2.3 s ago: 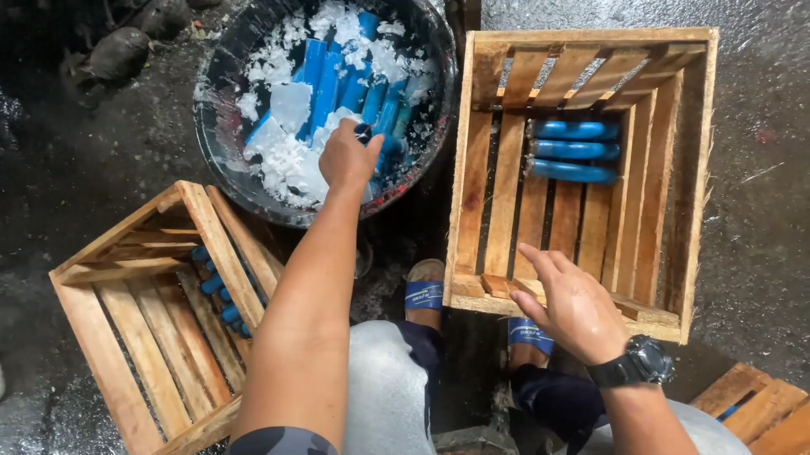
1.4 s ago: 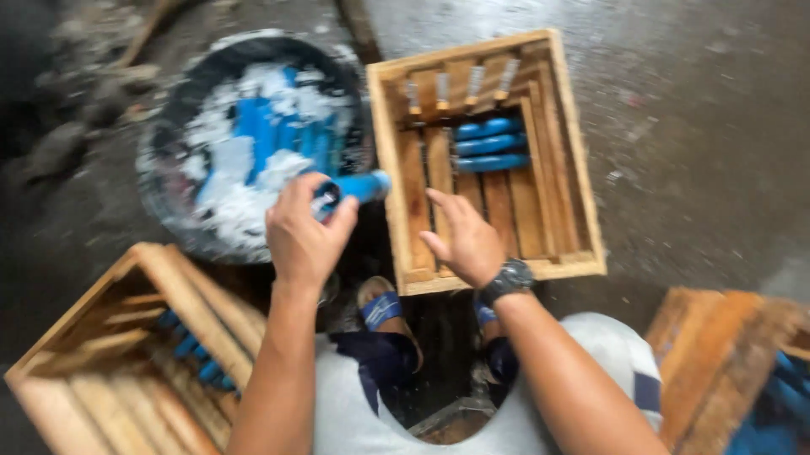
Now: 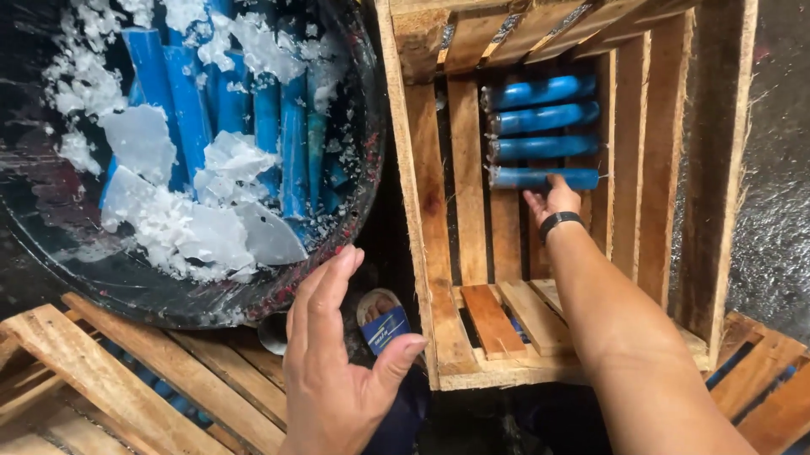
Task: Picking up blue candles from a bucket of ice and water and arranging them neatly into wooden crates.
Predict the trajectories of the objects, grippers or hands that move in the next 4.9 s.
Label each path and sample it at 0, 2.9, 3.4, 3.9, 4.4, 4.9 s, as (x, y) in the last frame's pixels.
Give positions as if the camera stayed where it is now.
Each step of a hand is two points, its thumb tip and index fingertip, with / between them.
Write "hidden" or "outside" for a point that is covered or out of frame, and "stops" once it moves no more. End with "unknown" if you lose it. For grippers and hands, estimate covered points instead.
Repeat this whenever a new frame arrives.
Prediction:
left hand: (416, 336)/(348, 253) outside outside unknown
right hand: (550, 175)/(549, 180) outside outside outside outside outside

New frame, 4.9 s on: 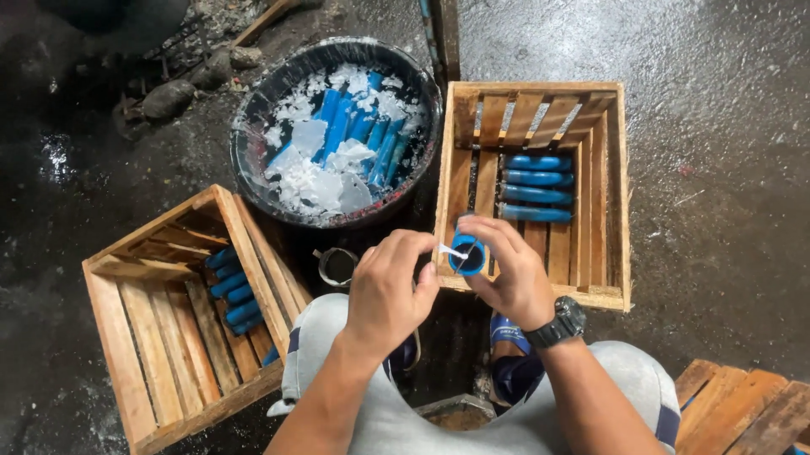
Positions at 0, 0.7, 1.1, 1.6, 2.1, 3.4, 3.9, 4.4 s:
blue cylindrical candle mold: (467, 252) (473, 232) (450, 247) (309, 244) (325, 256) (288, 262) (294, 235) (377, 140)
left hand: (431, 266)/(436, 245) (465, 251)/(454, 260) (465, 261)/(439, 228) (309, 246)/(289, 232) (328, 257)/(311, 250) (281, 259)/(264, 256) (292, 227)/(269, 212) (378, 137)/(360, 124)
right hand: (459, 264)/(460, 227) (471, 241)/(471, 215) (461, 252)/(450, 222) (517, 231)/(545, 188) (494, 233)/(518, 191) (499, 239)/(522, 200) (496, 234)/(517, 197) (477, 222)/(490, 187)

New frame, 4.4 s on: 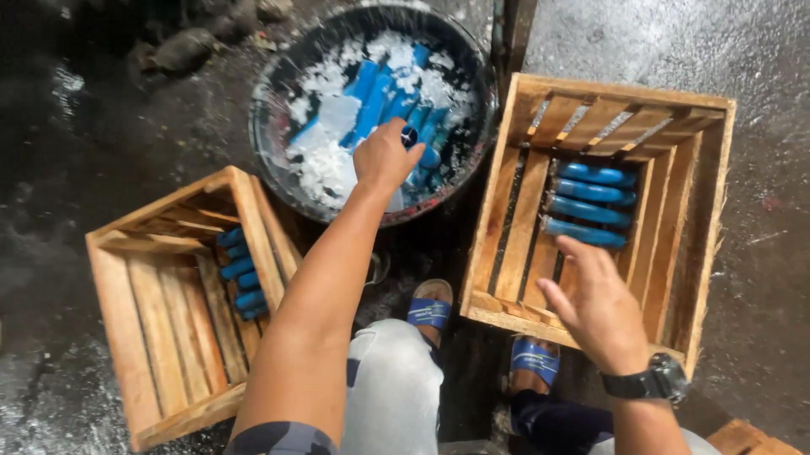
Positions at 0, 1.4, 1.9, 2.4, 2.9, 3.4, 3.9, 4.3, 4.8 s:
blue cylindrical candle mold: (419, 147) (309, 271) (340, 263) (329, 265) (319, 267) (373, 167) (425, 144) (398, 146) (322, 196)
left hand: (422, 145)/(401, 124) (295, 266)/(279, 260) (344, 264)/(328, 258) (327, 264)/(308, 254) (316, 264)/(297, 257) (374, 165)/(349, 137) (430, 145)/(413, 132) (389, 141)/(369, 139) (303, 192)/(283, 176)
right hand: (538, 284)/(560, 240) (534, 305)/(557, 264) (529, 300)/(550, 262) (534, 300)/(556, 261) (537, 301)/(559, 262) (543, 286)/(563, 247) (528, 283)/(540, 246) (535, 286)/(547, 247) (533, 290)/(551, 253)

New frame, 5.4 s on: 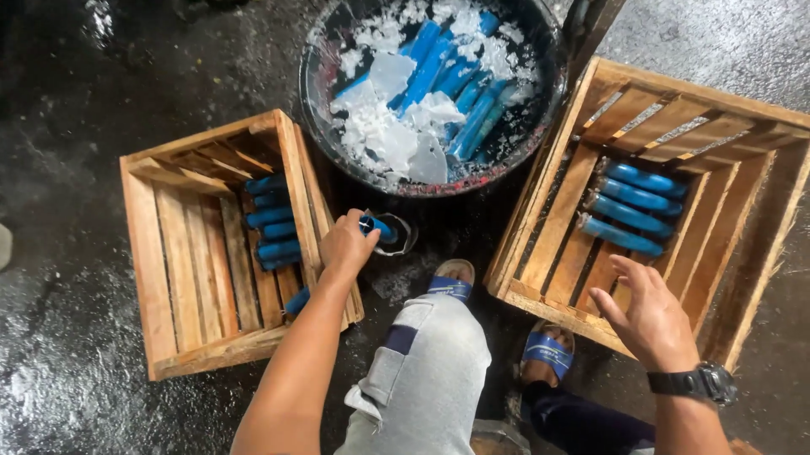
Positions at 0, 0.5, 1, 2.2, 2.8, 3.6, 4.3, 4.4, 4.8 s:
blue cylindrical candle mold: (377, 229) (380, 223) (365, 223) (495, 101) (490, 98) (695, 240) (617, 262) (616, 261) (612, 256)
left hand: (378, 229)/(360, 215) (378, 222)/(361, 209) (362, 222)/(341, 204) (504, 103)/(483, 87) (495, 97)/(468, 79) (661, 232)/(649, 183) (627, 168)/(611, 152) (624, 169)/(610, 155) (631, 180)/(611, 174)
right hand: (592, 293)/(615, 258) (594, 288)/(617, 257) (599, 291)/(620, 258) (598, 265)/(612, 228) (592, 269)/(611, 236) (685, 237)/(681, 246) (617, 257)/(615, 263) (615, 256)/(614, 260) (610, 251)/(609, 257)

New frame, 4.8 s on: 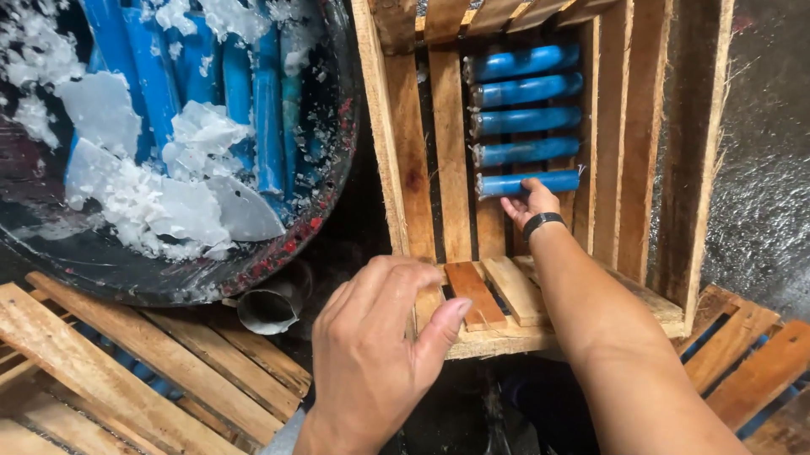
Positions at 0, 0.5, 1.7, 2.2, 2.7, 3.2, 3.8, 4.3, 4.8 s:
blue cylindrical candle mold: hidden hidden (232, 389) (242, 398) outside outside outside outside outside
left hand: (465, 298)/(436, 281) (471, 321)/(435, 316) (223, 391)/(213, 387) (245, 383)/(245, 380) outside outside outside outside outside

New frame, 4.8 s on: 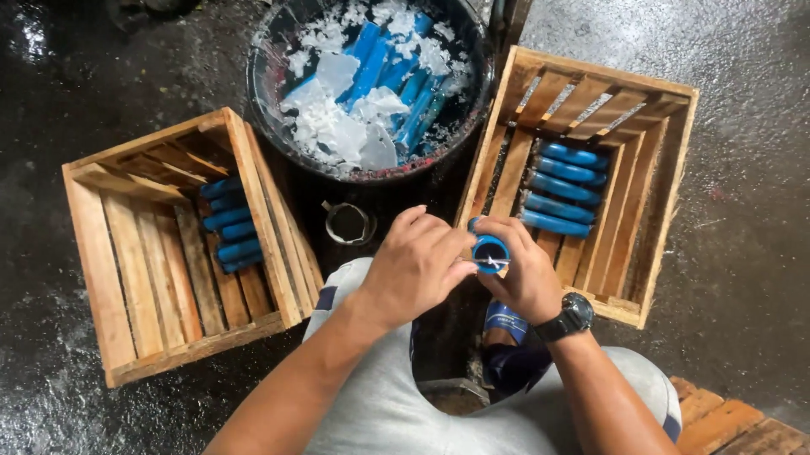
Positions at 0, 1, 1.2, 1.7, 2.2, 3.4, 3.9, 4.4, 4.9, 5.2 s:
blue cylindrical candle mold: (489, 249) (491, 256) (480, 253) (375, 205) (335, 207) (315, 195) (328, 162) (435, 83) (438, 87) (413, 82)
left hand: (477, 267)/(471, 241) (483, 271)/(470, 262) (489, 271)/(487, 223) (376, 214)/(359, 188) (339, 213)/(320, 196) (314, 192)/(291, 180) (326, 156)/(297, 130) (437, 80)/(415, 57) (442, 85)/(422, 70) (385, 72)/(372, 79)
right hand: (470, 266)/(474, 226) (473, 275)/(472, 234) (462, 268)/(475, 227) (540, 232)/(564, 188) (524, 243)/(544, 198) (529, 238)/(549, 200) (616, 197)/(637, 180) (631, 181)/(651, 165) (618, 173)/(636, 161) (625, 178)/(643, 163)

